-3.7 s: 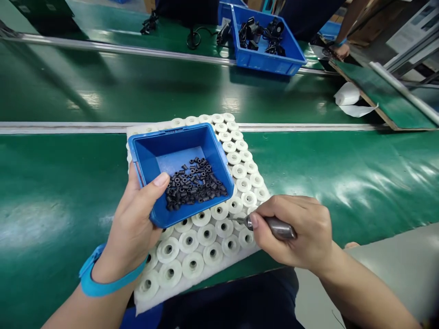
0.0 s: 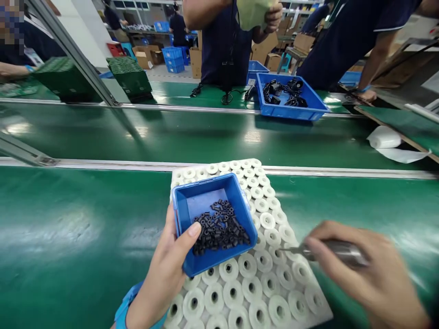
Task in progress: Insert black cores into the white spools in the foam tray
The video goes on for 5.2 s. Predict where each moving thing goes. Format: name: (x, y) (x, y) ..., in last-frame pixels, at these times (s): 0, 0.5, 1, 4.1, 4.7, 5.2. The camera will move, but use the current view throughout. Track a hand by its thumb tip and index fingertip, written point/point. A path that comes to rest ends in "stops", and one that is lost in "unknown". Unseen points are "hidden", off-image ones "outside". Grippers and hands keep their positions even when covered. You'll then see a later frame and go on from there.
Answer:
small blue bin of black cores: (214, 222) (221, 224) (228, 234) (226, 236) (234, 243) (195, 212)
gray-handled metal insertion tool: (326, 252) (308, 298) hidden (283, 318) (260, 292) (283, 315)
left hand: (199, 214)/(186, 191) (203, 216)/(204, 199) (210, 226)/(198, 197) (211, 232)/(194, 197) (218, 236)/(203, 200) (176, 215)/(170, 191)
right hand: (293, 242)/(301, 256) (311, 308)/(305, 298) unknown

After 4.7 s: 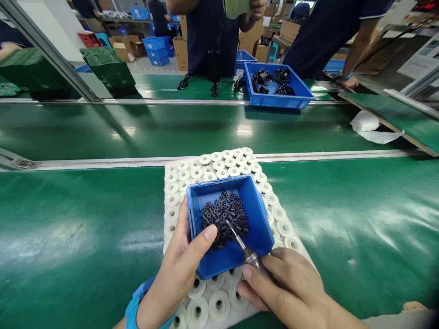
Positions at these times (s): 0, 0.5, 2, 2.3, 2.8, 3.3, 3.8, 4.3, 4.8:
small blue bin of black cores: (229, 224) (190, 200) (217, 218) (225, 224) (227, 226) (231, 228) (229, 228) (232, 228) (181, 195)
gray-handled metal insertion tool: (255, 263) (277, 281) (278, 290) (263, 283) (252, 270) (253, 265) (262, 275) (256, 253) (261, 295)
small black core: hidden hidden hidden hidden hidden hidden hidden (235, 211) (234, 254)
left hand: (213, 217)/(198, 189) (170, 203)/(163, 182) (201, 215)/(186, 184) (211, 221)/(192, 187) (213, 225)/(194, 190) (215, 226)/(196, 191) (216, 226)/(196, 190) (216, 227)/(198, 192) (163, 201)/(151, 177)
right hand: (247, 276)/(246, 273) (284, 295)/(280, 294) (285, 296)/(276, 304) (263, 287)/(256, 288) (245, 281)/(243, 280) (245, 272)/(245, 267) (255, 281)/(253, 278) (244, 270)/(247, 262) (257, 315)/(257, 308)

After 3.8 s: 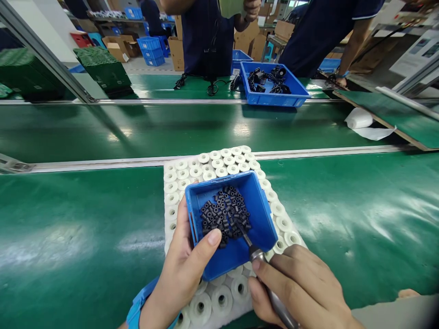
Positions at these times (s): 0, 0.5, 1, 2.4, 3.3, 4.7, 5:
small blue bin of black cores: (230, 223) (233, 224) (182, 193) (216, 215) (228, 221) (231, 225) (234, 227)
gray-handled metal insertion tool: (263, 268) (257, 247) (263, 287) (268, 275) (261, 277) (252, 260) (252, 254)
small black core: hidden (235, 207) (235, 249) hidden hidden hidden hidden
left hand: (217, 222)/(196, 187) (217, 223)/(198, 189) (163, 199)/(151, 176) (196, 215)/(184, 179) (209, 227)/(191, 184) (213, 223)/(196, 187) (217, 227)/(198, 187)
right hand: (256, 274)/(254, 271) (246, 264)/(248, 256) (259, 307)/(258, 301) (269, 278)/(263, 282) (258, 281)/(252, 287) (245, 268)/(244, 266) (243, 265)/(244, 259)

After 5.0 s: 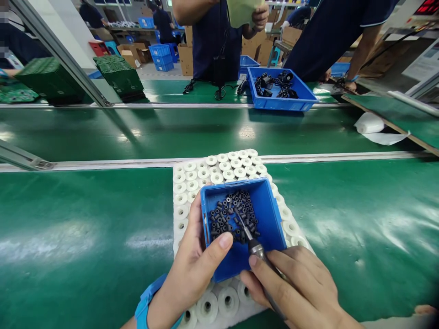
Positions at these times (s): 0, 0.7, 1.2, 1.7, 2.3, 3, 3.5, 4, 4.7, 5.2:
small blue bin of black cores: (242, 228) (236, 224) (199, 196) (164, 187) (172, 187) (211, 206) (213, 207) (194, 198) (162, 188) (177, 189)
gray-handled metal insertion tool: (260, 256) (280, 260) (276, 278) (228, 216) (225, 224) (251, 230) (241, 232) (287, 266) (237, 219) (243, 216)
small black core: hidden (253, 211) (240, 246) hidden hidden hidden hidden hidden hidden hidden
left hand: (227, 228)/(208, 189) (218, 220)/(201, 188) (184, 200)/(168, 175) (155, 190)/(140, 168) (158, 192)/(138, 170) (198, 208)/(177, 179) (199, 210)/(183, 180) (179, 201)/(163, 177) (156, 188)/(137, 170) (162, 189)/(147, 173)
right hand: (251, 266)/(252, 260) (263, 271)/(266, 268) (276, 282)/(269, 279) (213, 216)/(229, 229) (215, 221)/(228, 232) (239, 224)/(237, 228) (232, 242)/(233, 234) (285, 286)/(280, 280) (225, 211)/(239, 223) (231, 210)/(244, 225)

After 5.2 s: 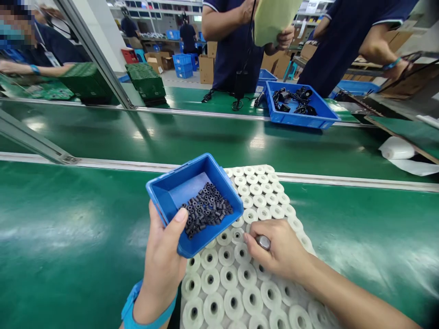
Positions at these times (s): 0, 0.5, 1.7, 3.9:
small blue bin of black cores: (196, 203) (241, 233) (250, 239) (209, 209)
gray-handled metal insertion tool: (261, 240) (309, 286) (299, 286) (278, 242)
left hand: (184, 204)/(167, 182) (227, 231)/(206, 198) (243, 241)/(214, 203) (195, 210)/(188, 190)
right hand: (248, 232)/(261, 250) (300, 284)/(298, 280) (279, 270)/(281, 267) (268, 236)/(280, 250)

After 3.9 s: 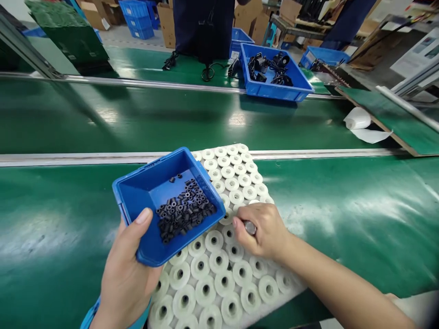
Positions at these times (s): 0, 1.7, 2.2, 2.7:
small blue bin of black cores: (169, 205) (164, 210) (160, 199) (158, 201)
gray-handled metal insertion tool: (248, 226) (254, 226) (281, 243) (252, 320)
left hand: (146, 211)/(142, 186) (130, 219)/(124, 197) (138, 205)/(137, 180) (137, 209)/(134, 179)
right hand: (238, 221)/(250, 233) (239, 220)/(249, 233) (262, 233)/(269, 250) outside

